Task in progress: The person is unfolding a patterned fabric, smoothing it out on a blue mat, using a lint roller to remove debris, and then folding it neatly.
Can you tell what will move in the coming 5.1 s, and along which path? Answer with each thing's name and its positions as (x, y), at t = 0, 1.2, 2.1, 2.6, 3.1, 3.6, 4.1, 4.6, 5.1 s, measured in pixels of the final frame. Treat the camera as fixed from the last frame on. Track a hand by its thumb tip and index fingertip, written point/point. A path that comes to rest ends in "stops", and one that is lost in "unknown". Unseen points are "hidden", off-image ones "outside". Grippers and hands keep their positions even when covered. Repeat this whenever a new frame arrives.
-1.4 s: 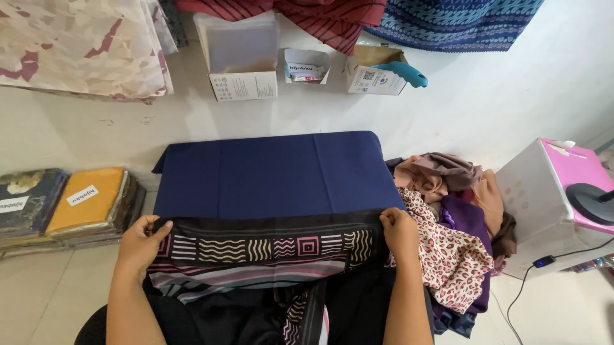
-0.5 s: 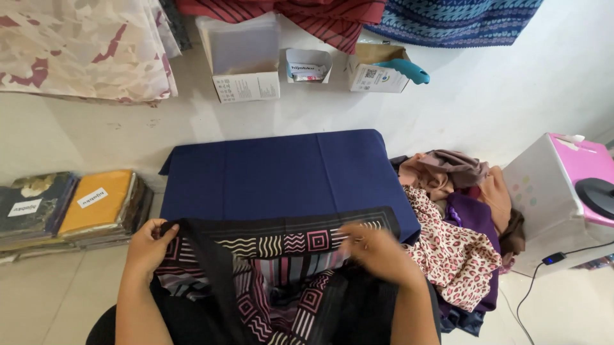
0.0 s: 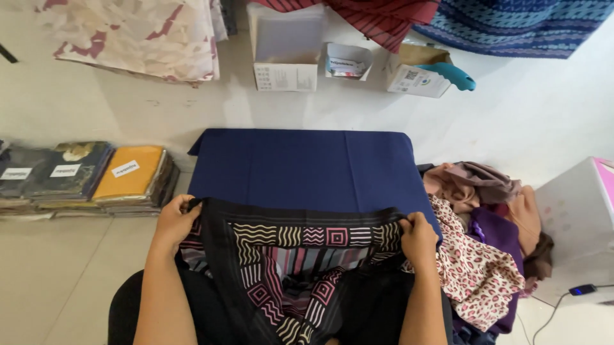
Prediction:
black scarf with pink and gray stripes: (293, 268) (295, 267) (253, 274) (302, 275) (327, 230) (300, 250) (300, 236) (306, 232) (306, 234)
left hand: (201, 209)/(200, 205) (263, 205)/(259, 203) (96, 206)/(106, 196) (99, 225)/(116, 206) (44, 168)/(53, 163) (209, 189)/(196, 185) (211, 198)/(212, 201) (209, 182)/(206, 182) (210, 186)/(208, 184)
right hand: (401, 221)/(407, 222) (341, 242)/(337, 224) (313, 248)/(301, 248) (409, 234)/(404, 232) (471, 160)/(469, 158) (394, 190)/(395, 183) stops

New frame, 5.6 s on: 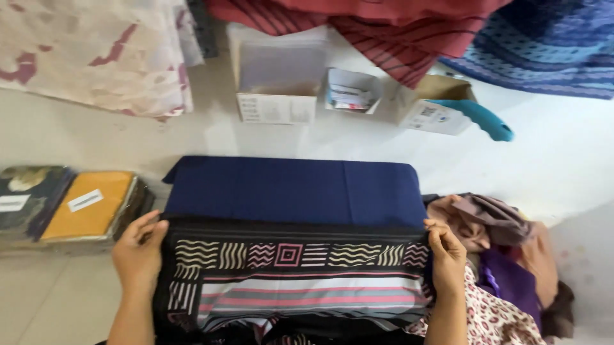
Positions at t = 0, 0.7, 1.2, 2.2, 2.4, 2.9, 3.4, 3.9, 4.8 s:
black scarf with pink and gray stripes: (293, 292) (293, 311) outside outside (310, 289) (294, 222) (302, 240) (296, 248) (296, 248)
teal lint roller: (474, 113) (474, 113) (474, 113) (474, 113) (474, 113) (474, 113) (474, 113) (474, 113) (326, 225)
left hand: (163, 227)/(157, 215) (130, 226)/(122, 220) outside outside (121, 126)/(111, 130) (195, 155)/(189, 155) (279, 202)/(274, 179) (217, 189)/(203, 165) (134, 222)/(134, 211)
right hand: (432, 233)/(427, 237) (455, 261)/(464, 255) (597, 275)/outside outside (481, 167)/(475, 157) (403, 175)/(396, 169) (295, 208)/(300, 181) (416, 185)/(415, 174) (369, 264)/(363, 237)

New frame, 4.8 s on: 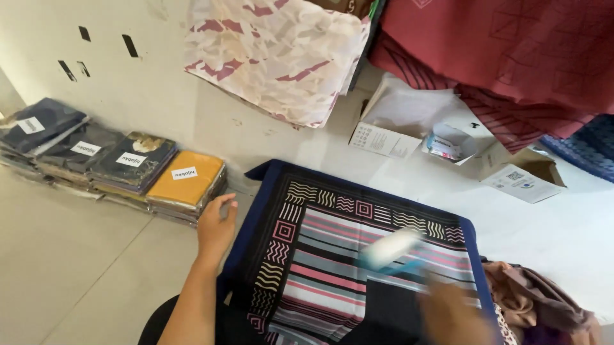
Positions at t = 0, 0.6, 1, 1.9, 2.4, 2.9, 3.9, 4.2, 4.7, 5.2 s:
teal lint roller: (395, 255) (268, 209) (337, 305) (321, 240) (343, 232) (338, 231) (363, 222) (394, 337) (382, 198) (405, 319)
left hand: (234, 207)/(234, 198) (214, 203)/(215, 195) (273, 220)/(270, 203) (273, 229)/(267, 208) (276, 230)/(273, 206) (293, 243)/(290, 218) (292, 245)/(288, 220) stops
right hand: (427, 301)/(429, 274) (281, 227)/(279, 213) (363, 334)/(357, 313) (333, 273)/(334, 248) (350, 258)/(354, 238) (340, 263)/(347, 239) (364, 250)/(372, 229) outside (383, 216)/(389, 204) outside/(423, 336)

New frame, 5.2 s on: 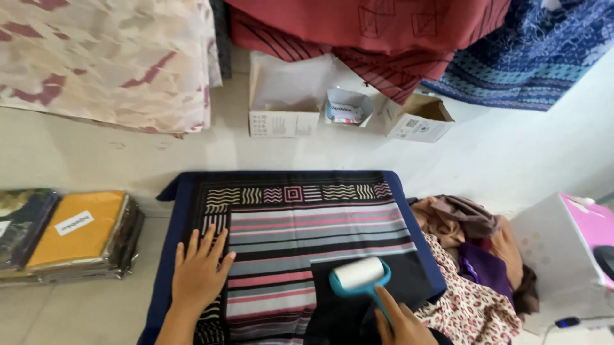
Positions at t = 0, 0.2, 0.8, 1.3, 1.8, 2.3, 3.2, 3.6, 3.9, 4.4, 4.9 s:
black scarf with pink and gray stripes: (305, 257) (305, 257) (305, 257) (305, 257) (305, 257) (305, 257) (305, 257) (305, 257) (305, 257) (305, 257) (314, 300)
teal lint roller: (363, 280) (388, 278) (351, 178) (415, 275) (370, 172) (427, 276) (439, 96) (443, 119) (442, 125) stops
right hand: (380, 319)/(380, 289) (406, 308)/(405, 282) (358, 189)/(359, 181) (436, 304)/(434, 279) (385, 182)/(382, 172) (446, 305)/(445, 281) (456, 111)/(455, 101) (458, 129)/(461, 120) (471, 241)/(474, 237) (456, 286)/(446, 305) (422, 304)/(428, 317)

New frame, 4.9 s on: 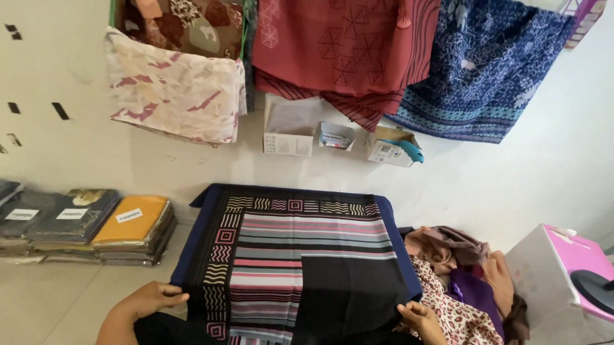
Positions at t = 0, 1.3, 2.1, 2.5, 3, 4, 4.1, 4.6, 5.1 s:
black scarf with pink and gray stripes: (299, 264) (291, 272) (309, 231) (298, 218) (298, 230) (306, 255) (304, 256) (304, 257) (305, 264)
left hand: (186, 298)/(182, 301) (177, 310)/(166, 319) (191, 157)/(192, 159) (210, 172)/(208, 178) (223, 186)/(212, 182) (235, 276)/(220, 296) (241, 280)/(228, 296) (202, 280)/(205, 289) (190, 285)/(190, 294)
right hand: (401, 305)/(406, 317) (399, 326)/(391, 321) (416, 180)/(415, 182) (376, 190)/(377, 198) (371, 204)/(382, 205) (391, 289)/(396, 307) (391, 291)/(393, 302) (399, 293)/(399, 300) (416, 293)/(415, 299)

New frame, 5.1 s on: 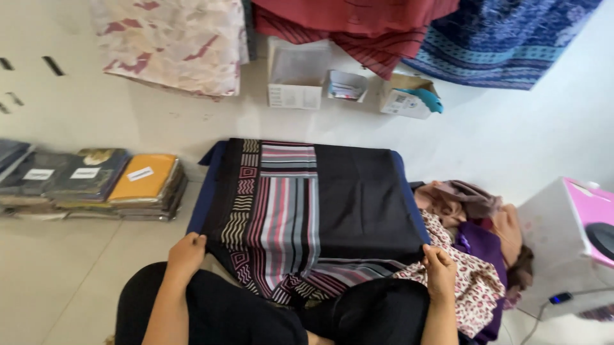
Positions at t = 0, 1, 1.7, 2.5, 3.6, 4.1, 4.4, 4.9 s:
black scarf with pink and gray stripes: (315, 218) (311, 199) stops
teal lint roller: (423, 97) (419, 88) (293, 226) (320, 246) (346, 258) (301, 144) (331, 201) (348, 172)
left hand: (202, 238)/(202, 246) (239, 206)/(229, 188) (227, 202)/(222, 188) (224, 199)/(212, 184) (242, 203)/(230, 183) (240, 203)/(229, 187) stops
right hand: (427, 248)/(425, 253) (419, 97)/(433, 80) (317, 241)/(311, 221) (338, 256)/(332, 237) (359, 253)/(356, 235) (304, 154)/(310, 146) (340, 220)/(341, 201) (355, 183)/(360, 172)

